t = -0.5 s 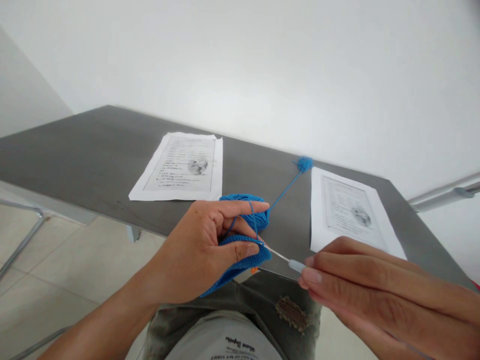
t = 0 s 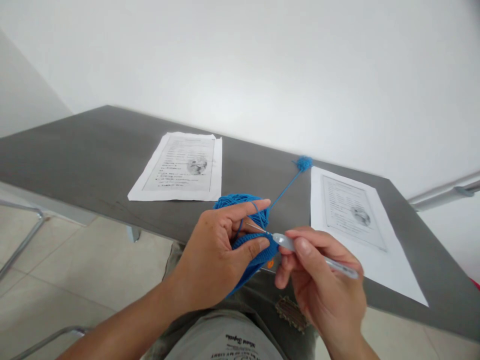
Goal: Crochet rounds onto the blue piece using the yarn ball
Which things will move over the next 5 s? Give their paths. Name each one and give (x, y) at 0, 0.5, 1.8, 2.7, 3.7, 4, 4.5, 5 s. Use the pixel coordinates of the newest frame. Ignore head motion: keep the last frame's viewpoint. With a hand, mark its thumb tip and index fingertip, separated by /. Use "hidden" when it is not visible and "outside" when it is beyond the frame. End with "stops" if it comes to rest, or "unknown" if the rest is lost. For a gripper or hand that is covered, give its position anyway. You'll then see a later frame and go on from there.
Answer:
blue crocheted piece with orange stitch marker: (253, 259) (247, 265) (229, 269) (254, 269) (250, 274) (250, 273) (250, 274) (253, 276)
crochet hook with pale gray handle: (295, 247) (284, 262) (330, 256) (312, 224) (325, 236) (327, 238) (326, 241) (306, 239)
left hand: (276, 236)/(271, 205) (280, 237)/(267, 199) (269, 246)/(272, 232) (281, 241)/(279, 233) (289, 246)/(274, 239) (291, 244)/(276, 240) (285, 248)/(275, 244) (287, 249)/(278, 244)
right hand: (295, 243)/(288, 238) (274, 260)/(277, 248) (313, 259)/(309, 248) (305, 217)/(305, 214) (324, 232)/(318, 229) (324, 237)/(320, 230) (321, 237)/(314, 231) (305, 238)/(303, 231)

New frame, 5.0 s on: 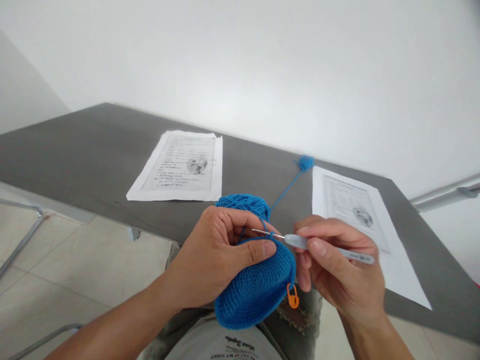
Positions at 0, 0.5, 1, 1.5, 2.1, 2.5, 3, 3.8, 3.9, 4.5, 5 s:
crochet hook with pale gray handle: (311, 245) (306, 245) (310, 250) (309, 251) (307, 253) (312, 254) (318, 262) (301, 277) (301, 277) (312, 287) (325, 286)
left hand: (291, 254)/(281, 248) (292, 250)/(286, 223) (288, 256)/(291, 229) (292, 261)/(276, 205) (291, 260)/(270, 197) (291, 260)/(279, 205) (285, 249)/(276, 204) (286, 248)/(268, 193) (286, 249)/(267, 192) (283, 244)/(267, 192) (285, 244)/(269, 195)
right hand: (310, 244)/(308, 237) (310, 245)/(305, 236) (317, 253)/(313, 239) (320, 258)/(315, 243) (318, 257)/(311, 245) (320, 252)/(316, 242) (303, 263)/(318, 247) (290, 282)/(289, 277) (290, 282)/(287, 277) (290, 280)/(285, 269) (300, 281)/(311, 260)

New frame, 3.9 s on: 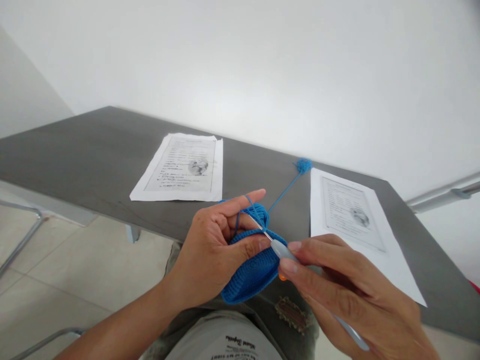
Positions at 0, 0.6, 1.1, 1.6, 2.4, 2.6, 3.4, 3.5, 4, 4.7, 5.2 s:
blue crocheted piece with orange stitch marker: (253, 271) (253, 272) (253, 273) (253, 277) (249, 285) (250, 283) (250, 286) (250, 288) (247, 293) (256, 293) (256, 290)
crochet hook with pale gray handle: (297, 267) (307, 275) (319, 274) (319, 273) (319, 283) (323, 285) (340, 292) (339, 292) (356, 284) (365, 270) (370, 290)
left hand: (283, 242)/(266, 191) (281, 237)/(266, 191) (282, 237)/(267, 193) (281, 236)/(269, 197) (272, 232)/(271, 202) (270, 230)/(268, 200) (275, 229)/(270, 200) (277, 229)/(269, 200) (274, 239)/(271, 210) (283, 253)/(266, 195) (277, 258)/(249, 184)
right hand: (287, 273)/(284, 265) (287, 271)/(282, 259) (297, 273)/(306, 250) (298, 265)/(307, 250) (299, 276)/(296, 269) (299, 275)/(303, 268) (314, 276)/(325, 266) (306, 280)/(317, 270) (346, 256)/(336, 262) (352, 261)/(352, 245) (357, 273)/(361, 276)

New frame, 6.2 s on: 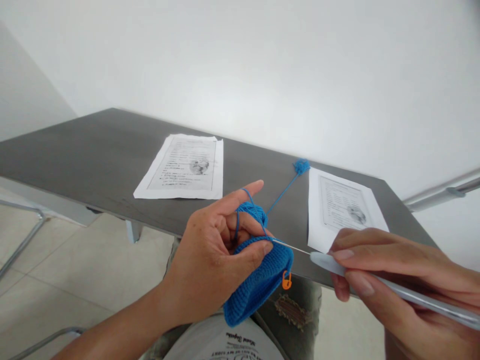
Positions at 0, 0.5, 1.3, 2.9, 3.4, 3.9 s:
blue crocheted piece with orange stitch marker: (257, 279) (256, 280) (256, 283) (257, 256) (253, 274) (243, 261)
crochet hook with pale gray handle: (359, 275) (337, 271) (318, 254) (335, 278) (304, 264) hidden
left hand: (274, 239)/(254, 182) (274, 240)/(257, 184) (279, 259)/(245, 182) (268, 234)/(234, 171) (278, 236)/(251, 182) (277, 226)/(251, 182)
right hand: (340, 265)/(340, 265) (320, 264)/(316, 260) (324, 259)/(313, 240) (318, 283)/(300, 263) (293, 258)/(287, 253) unknown

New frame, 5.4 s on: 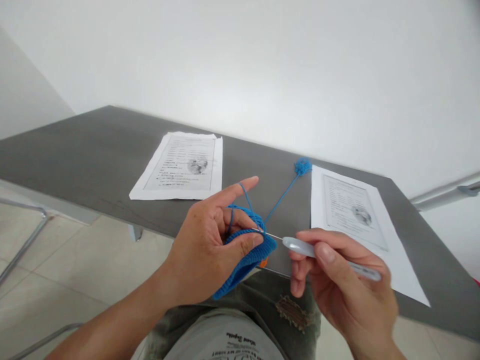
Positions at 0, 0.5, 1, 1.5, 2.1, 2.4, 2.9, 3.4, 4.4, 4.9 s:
blue crocheted piece with orange stitch marker: (242, 264) (254, 265) (248, 263) (238, 270) (236, 269) (232, 269) (231, 267) (248, 252) (273, 186) (277, 188)
crochet hook with pale gray handle: (317, 252) (298, 251) (283, 260) (306, 260) (325, 263) (324, 265) (328, 248) (289, 221) (288, 153) (284, 159)
left hand: (271, 235)/(256, 180) (274, 229)/(253, 184) (281, 223)/(259, 186) (273, 239)/(266, 190) (275, 239)/(271, 204) (270, 241)/(272, 209) (268, 242)/(271, 212) (280, 227)/(271, 198) (276, 166)/(268, 182) (271, 170)/(259, 185)
right hand: (317, 249)/(305, 235) (302, 241)/(287, 237) (273, 267)/(283, 246) (298, 265)/(300, 250) (328, 276)/(319, 256) (346, 286)/(311, 263) (329, 255)/(313, 243) (293, 215)/(285, 213) (277, 169)/(281, 174) (277, 171)/(280, 178)

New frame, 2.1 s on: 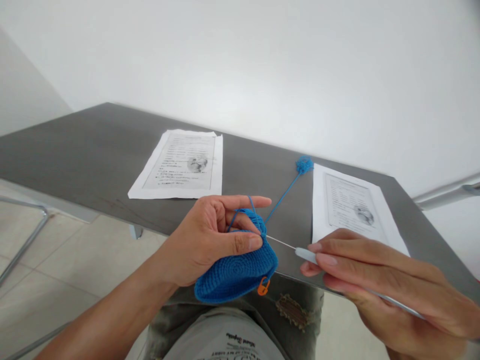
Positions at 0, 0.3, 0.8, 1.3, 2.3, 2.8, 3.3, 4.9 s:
blue crocheted piece with orange stitch marker: (236, 272) (232, 271) (232, 270) (249, 254) (274, 185) (278, 187) (277, 192) (278, 188)
crochet hook with pale gray handle: (330, 267) (328, 269) (333, 251) (292, 223) (290, 151) (286, 158) (288, 162) (283, 157)
left hand: (277, 242)/(273, 204) (272, 243)/(274, 209) (270, 244)/(273, 212) (282, 229)/(273, 198) (277, 165)/(269, 181) (273, 169)/(260, 185) (275, 172)/(267, 189) (272, 167)/(264, 186)
right hand: (332, 280)/(324, 261) (351, 292)/(315, 267) (334, 259)/(317, 246) (296, 217)/(287, 214) (279, 168)/(282, 173) (279, 170)/(282, 177) (270, 197)/(272, 185) unknown

